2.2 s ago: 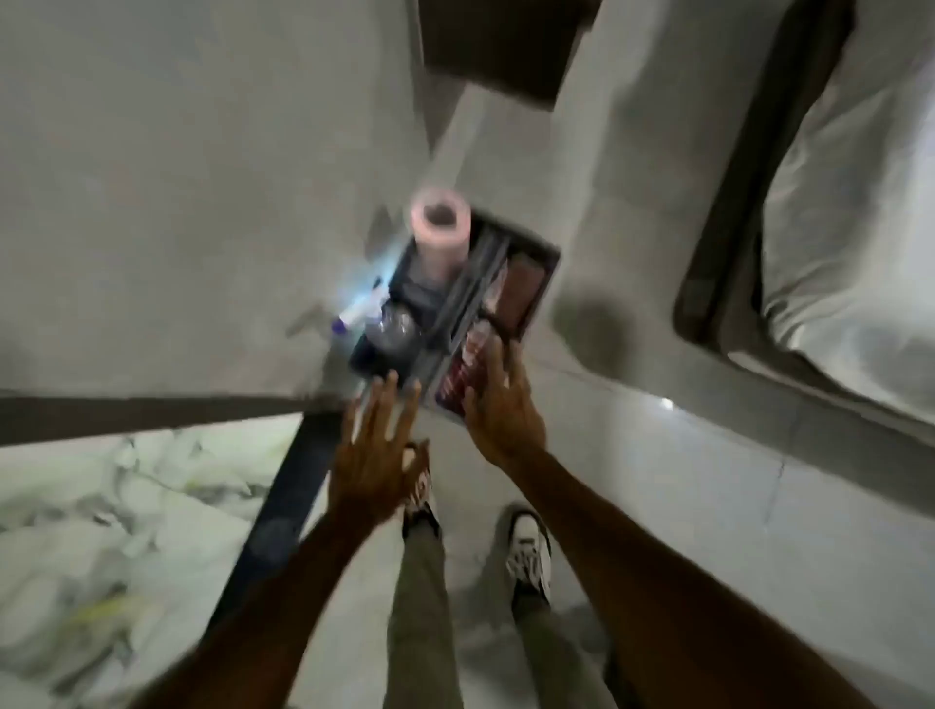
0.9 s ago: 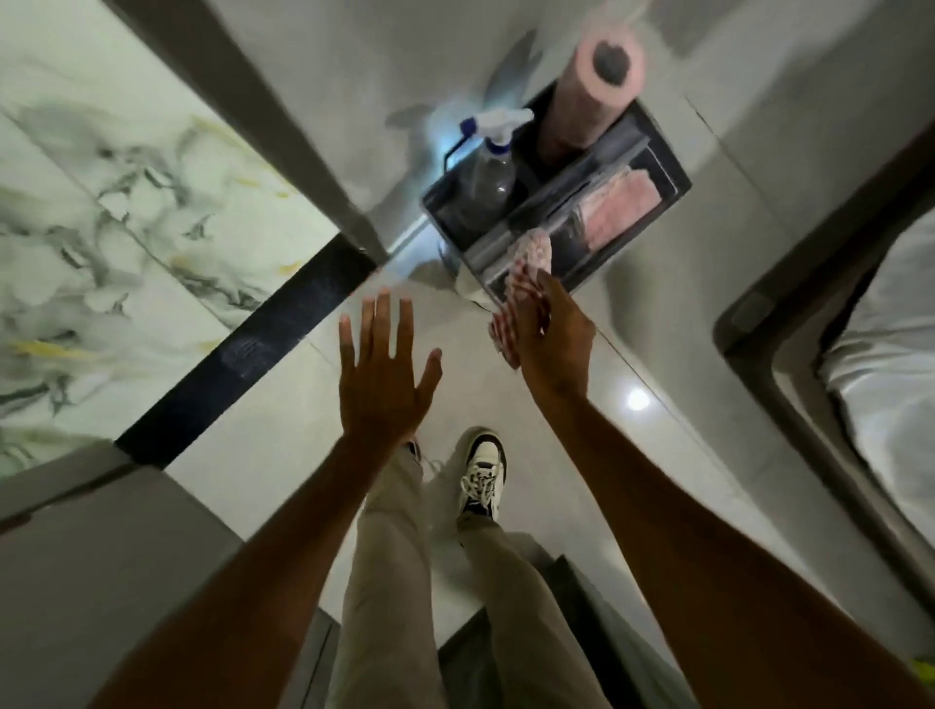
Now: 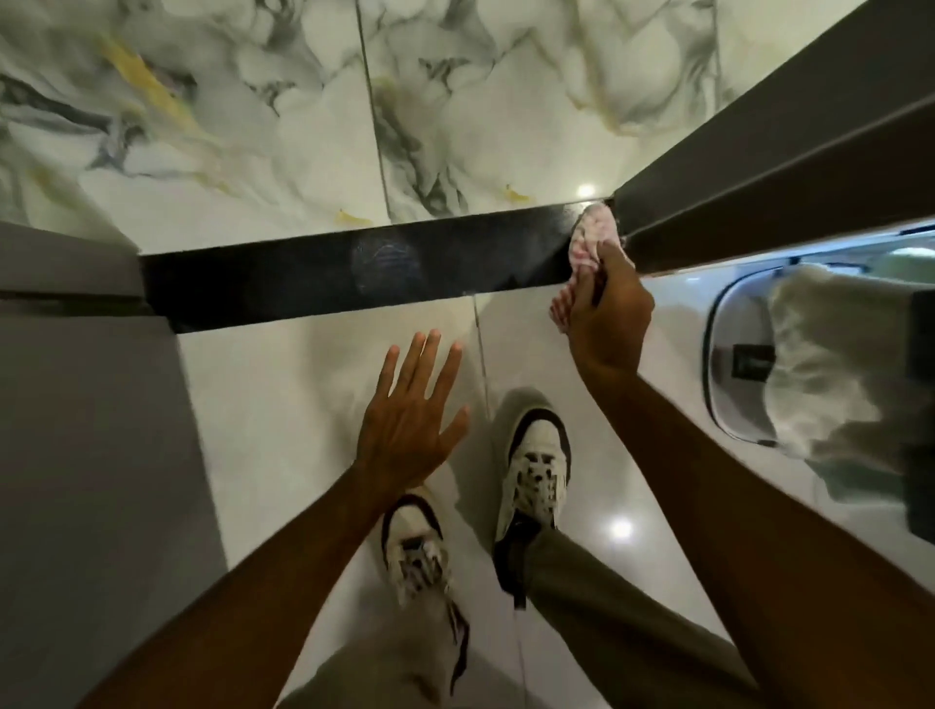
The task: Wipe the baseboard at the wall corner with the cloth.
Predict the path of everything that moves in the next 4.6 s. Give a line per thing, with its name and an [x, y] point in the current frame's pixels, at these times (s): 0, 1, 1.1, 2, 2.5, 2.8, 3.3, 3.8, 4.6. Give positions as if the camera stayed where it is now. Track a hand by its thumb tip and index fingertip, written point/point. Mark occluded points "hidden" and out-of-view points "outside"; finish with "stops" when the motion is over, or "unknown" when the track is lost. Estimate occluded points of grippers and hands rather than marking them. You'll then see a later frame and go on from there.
pink and white patterned cloth: [587, 256] [570, 221] [524, 218] [595, 248] [585, 249] [574, 241] [569, 223] [519, 222] [469, 289]
left hand: [471, 409]/[452, 346] [468, 362]/[467, 320] [468, 362]/[467, 320] [479, 356]/[474, 316] [478, 356]/[473, 316] [476, 356]/[472, 315] [476, 357]/[474, 316] [466, 355]/[460, 315] [405, 372]/[394, 332]
right hand: [590, 268]/[595, 254] [548, 231]/[575, 202] [508, 234]/[526, 199] [570, 260]/[594, 231] [565, 267]/[583, 236] [557, 261]/[575, 230] [547, 242]/[567, 208] [497, 239]/[517, 206] [456, 322]/[462, 287]

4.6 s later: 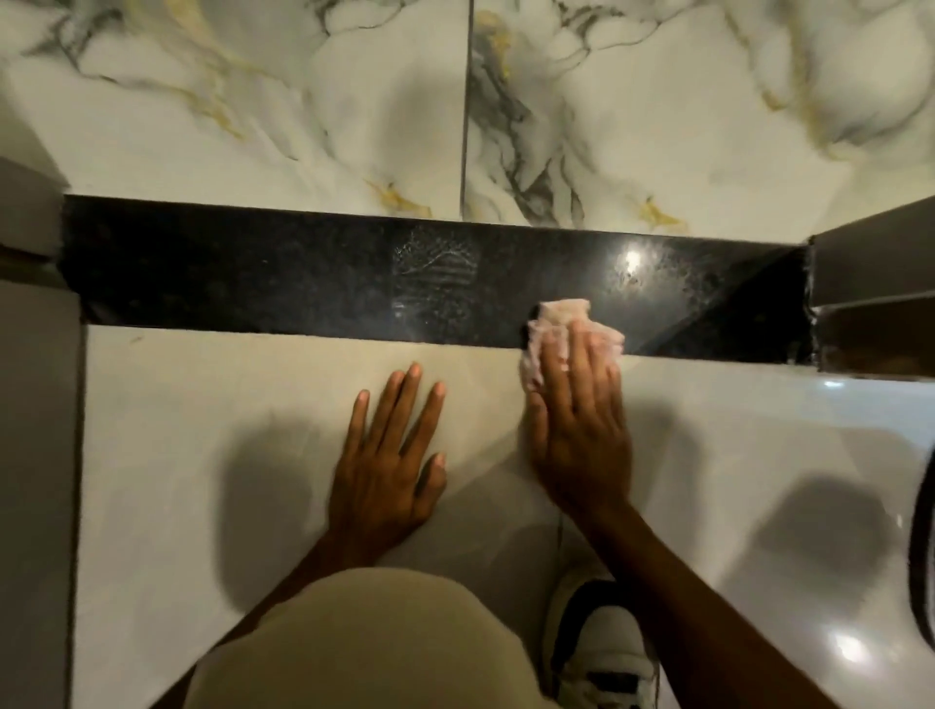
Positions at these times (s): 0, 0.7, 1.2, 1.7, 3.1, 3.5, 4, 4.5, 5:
pink and white patterned cloth: [570, 342] [556, 276] [481, 320] [383, 330] [165, 213] [274, 243] [477, 270] [633, 310] [759, 315]
left hand: [435, 451]/[432, 385] [379, 430]/[347, 374] [351, 440]/[319, 384] [312, 458]/[266, 418] [280, 442]/[217, 419] [280, 445]/[220, 415] [338, 440]/[289, 396] [446, 437]/[426, 375] [525, 422]/[522, 357]
right hand: [538, 389]/[557, 337] [526, 317]/[553, 264] [468, 375]/[468, 313] [392, 388]/[369, 332] [156, 268]/[133, 201] [281, 297]/[258, 240] [448, 314]/[468, 258] [595, 348]/[627, 303] [712, 338]/[760, 306]

